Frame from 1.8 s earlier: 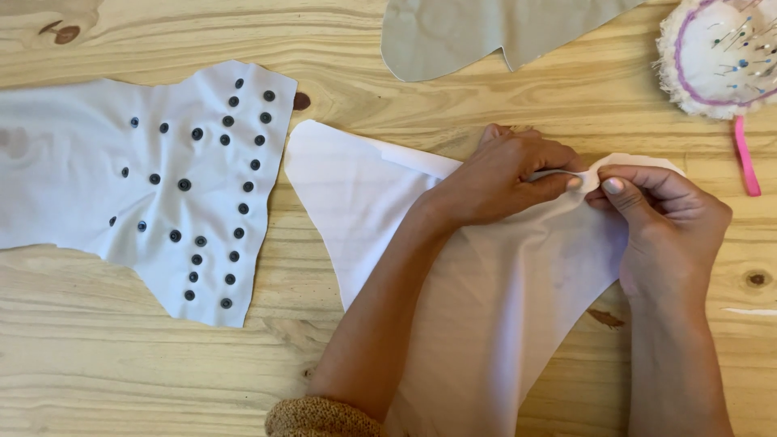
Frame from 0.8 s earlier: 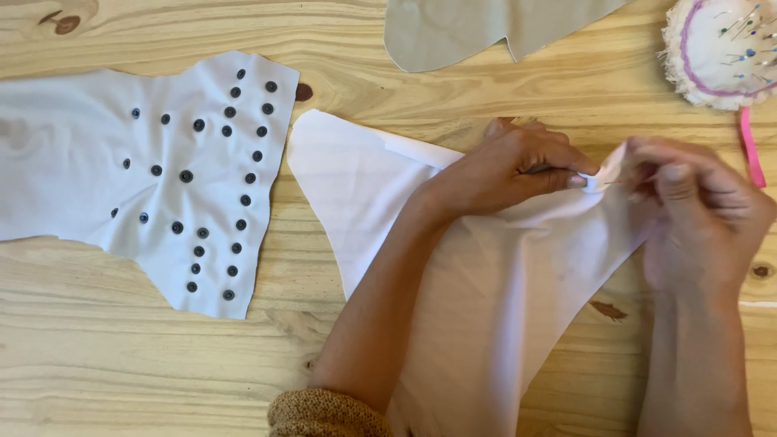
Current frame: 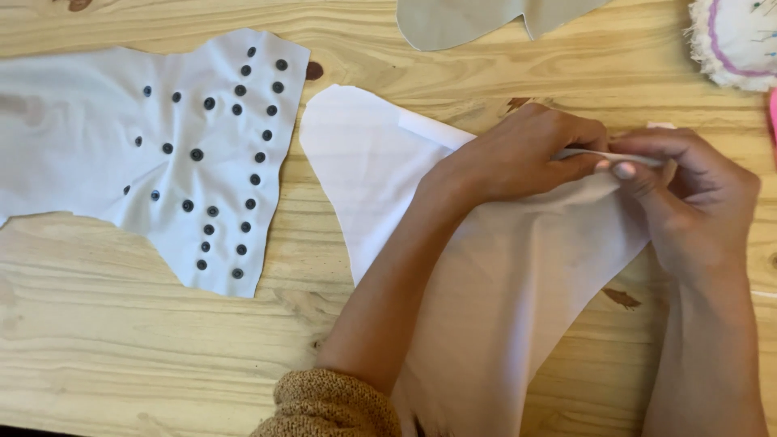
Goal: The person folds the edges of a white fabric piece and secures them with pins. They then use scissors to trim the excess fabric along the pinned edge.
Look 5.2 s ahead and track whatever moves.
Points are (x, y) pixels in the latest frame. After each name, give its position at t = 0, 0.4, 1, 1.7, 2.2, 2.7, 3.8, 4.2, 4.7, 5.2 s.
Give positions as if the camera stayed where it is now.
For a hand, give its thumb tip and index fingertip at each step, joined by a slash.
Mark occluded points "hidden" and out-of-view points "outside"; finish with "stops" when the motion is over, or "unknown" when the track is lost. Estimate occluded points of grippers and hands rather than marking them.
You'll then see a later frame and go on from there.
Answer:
plain white fabric piece: (486, 257) (489, 265) (491, 261) (487, 242) (486, 232) (483, 232) (465, 233) stops
red-headed sewing pin: (625, 163) (628, 164) (612, 156) (612, 146) (611, 139) stops
left hand: (596, 159)/(583, 167) (461, 148)/(452, 149) (442, 143)/(442, 128) (436, 93)/(437, 83) (424, 80)/(438, 78) (424, 92)/(434, 91) (385, 114)/(412, 114) (367, 94)/(379, 90) (380, 98)/(402, 79) (345, 101)/(367, 94)
right hand: (622, 162)/(632, 142) (644, 150)/(653, 143) (635, 148)/(639, 119) (490, 131)/(493, 103) (597, 84)/(585, 65) (535, 119)/(533, 105) (456, 130)/(439, 115) (453, 121)/(429, 116) (451, 136)/(424, 123) (445, 130)/(419, 121)

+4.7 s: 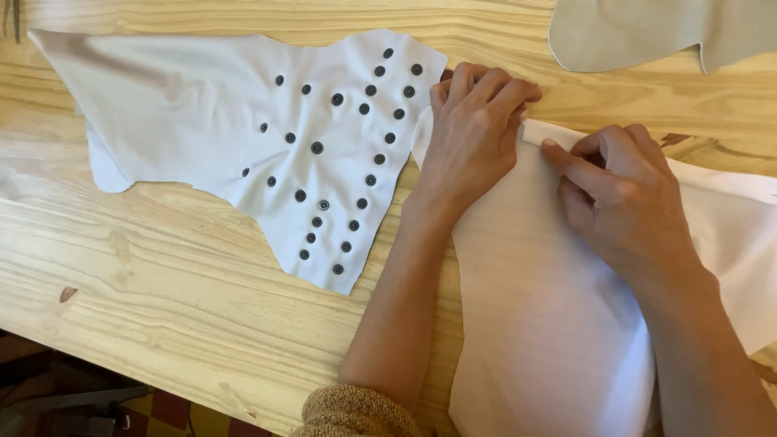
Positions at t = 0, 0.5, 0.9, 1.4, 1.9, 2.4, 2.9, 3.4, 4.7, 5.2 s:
plain white fabric piece: (577, 273) (578, 273) (578, 275) (587, 275) (581, 275) (580, 274) (585, 274) (567, 273) (559, 267) (562, 269)
left hand: (502, 116)/(533, 99) (466, 114)/(494, 111) (533, 133)/(527, 125) (526, 135)/(535, 117) (519, 129)/(543, 119) (518, 132)/(536, 115) (523, 138)/(534, 119) (527, 136)/(536, 121) (533, 135)/(539, 130) (523, 129)/(541, 127)
right hand: (571, 164)/(546, 147) (573, 159)/(547, 146) (571, 159)/(549, 149) (718, 167)/(723, 141) (715, 178)/(727, 161) (712, 173)/(734, 159) (707, 173)/(741, 148) (552, 149)/(555, 134) (572, 114)/(558, 112) (572, 123)/(558, 113)

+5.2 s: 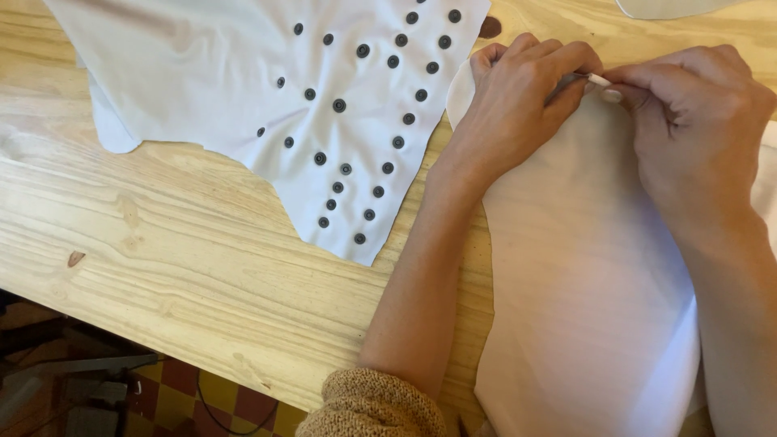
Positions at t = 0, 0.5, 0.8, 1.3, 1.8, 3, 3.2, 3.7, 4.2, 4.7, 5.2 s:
left hand: (572, 85)/(593, 82) (583, 78)/(596, 82) (571, 90)/(593, 78) (555, 77)/(594, 75) (581, 82)/(592, 74) (498, 95)/(542, 84) (592, 89)/(598, 94) (570, 87)/(589, 55) (570, 109)/(562, 91) (566, 92)/(559, 96) (570, 122)/(578, 96)
right hand: (626, 81)/(611, 69) (610, 78)/(614, 71) (627, 72)/(625, 68) (620, 76)/(596, 90) (613, 72)/(590, 97) (605, 101)/(592, 96) (605, 101)/(597, 94) (602, 113)/(614, 91) (616, 91)/(617, 88) (591, 105)/(599, 104) (601, 95)/(598, 106)

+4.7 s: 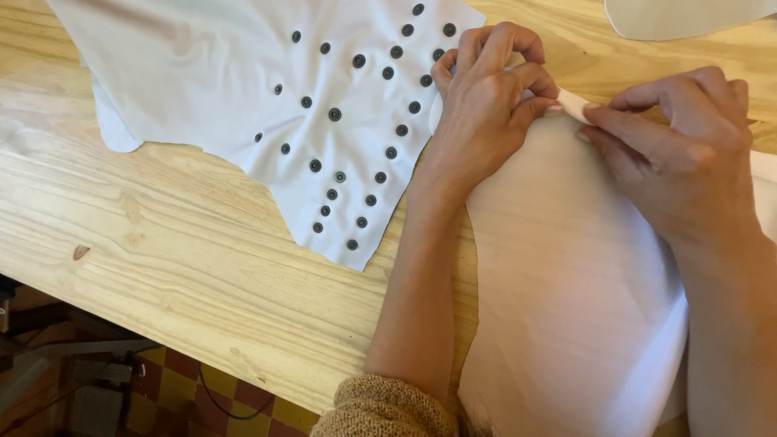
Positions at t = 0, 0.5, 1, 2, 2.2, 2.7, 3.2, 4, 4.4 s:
plain white fabric piece: (590, 257) (589, 258) (599, 261) (595, 258) (597, 259) (599, 257) (599, 257) (605, 271) (597, 271)
left hand: (555, 103)/(548, 107) (559, 132)/(566, 109) (575, 103)/(568, 104) (555, 83)/(578, 94) (527, 93)/(571, 101) (499, 107)/(542, 107) (548, 110)/(557, 109) (564, 117)/(562, 112) (565, 108)/(580, 87)
right hand: (581, 115)/(588, 116) (591, 106)/(587, 118) (727, 109)/(738, 108) (702, 128)/(690, 109) (694, 132)/(683, 125) (682, 143)/(663, 140) (693, 143)/(653, 142) outside (776, 192)/outside

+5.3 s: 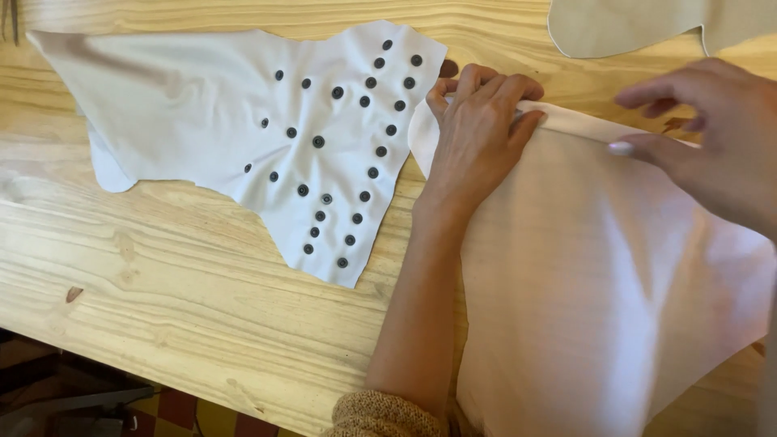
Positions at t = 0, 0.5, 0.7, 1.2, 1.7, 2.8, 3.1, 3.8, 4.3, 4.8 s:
plain white fabric piece: (589, 261) (567, 249) (563, 246) (564, 250) (564, 251) (564, 252) (565, 254) (566, 255) (577, 262) (579, 265)
left hand: (536, 117)/(535, 102) (534, 115)/(533, 91) (529, 128)/(520, 89) (527, 114)/(521, 109) (528, 114)/(509, 115) (536, 133)/(529, 108) (536, 124)/(532, 102) (530, 109)/(510, 117) (521, 106)/(499, 120) (514, 117)/(495, 132)
right hand: (614, 141)/(620, 97) (549, 129)/(557, 101) (548, 127)/(560, 102) (552, 127)/(558, 103) (557, 125)/(553, 103) (547, 132)/(554, 101) (553, 131)/(559, 101) (560, 145)/(568, 118) (638, 150)/(636, 110) (643, 147)/(671, 130)

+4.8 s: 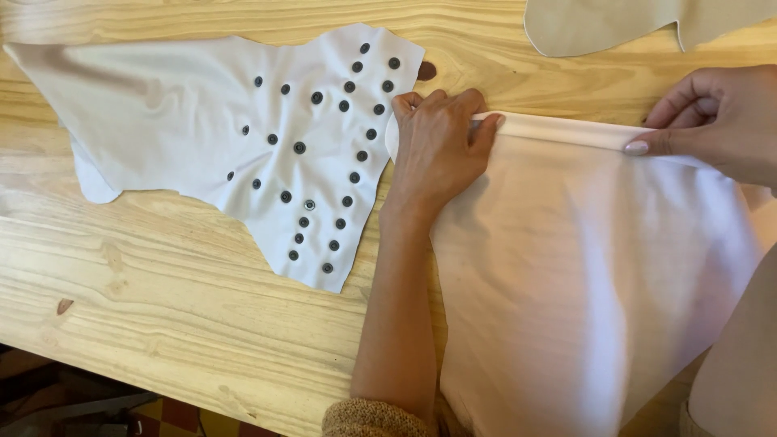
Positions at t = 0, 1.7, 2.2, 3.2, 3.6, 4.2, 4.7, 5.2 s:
plain white fabric piece: (565, 267) (577, 276) (554, 273) stops
thin sewing pin: hidden hidden (540, 123) (524, 129) (539, 141) (547, 140) stops
left hand: (493, 120)/(476, 135) (495, 124)/(478, 133) (494, 118)/(474, 132) (517, 115)/(502, 132) (521, 114)/(498, 130) (521, 121)/(500, 139) (540, 133)/(539, 146) (534, 138)/(533, 151)
right hand: (627, 146)/(655, 127) outside (555, 116)/(556, 122) (522, 132)/(530, 128) (540, 151)/(546, 142) (547, 149)/(554, 143) (552, 151)/(558, 145) (545, 150)/(553, 139)

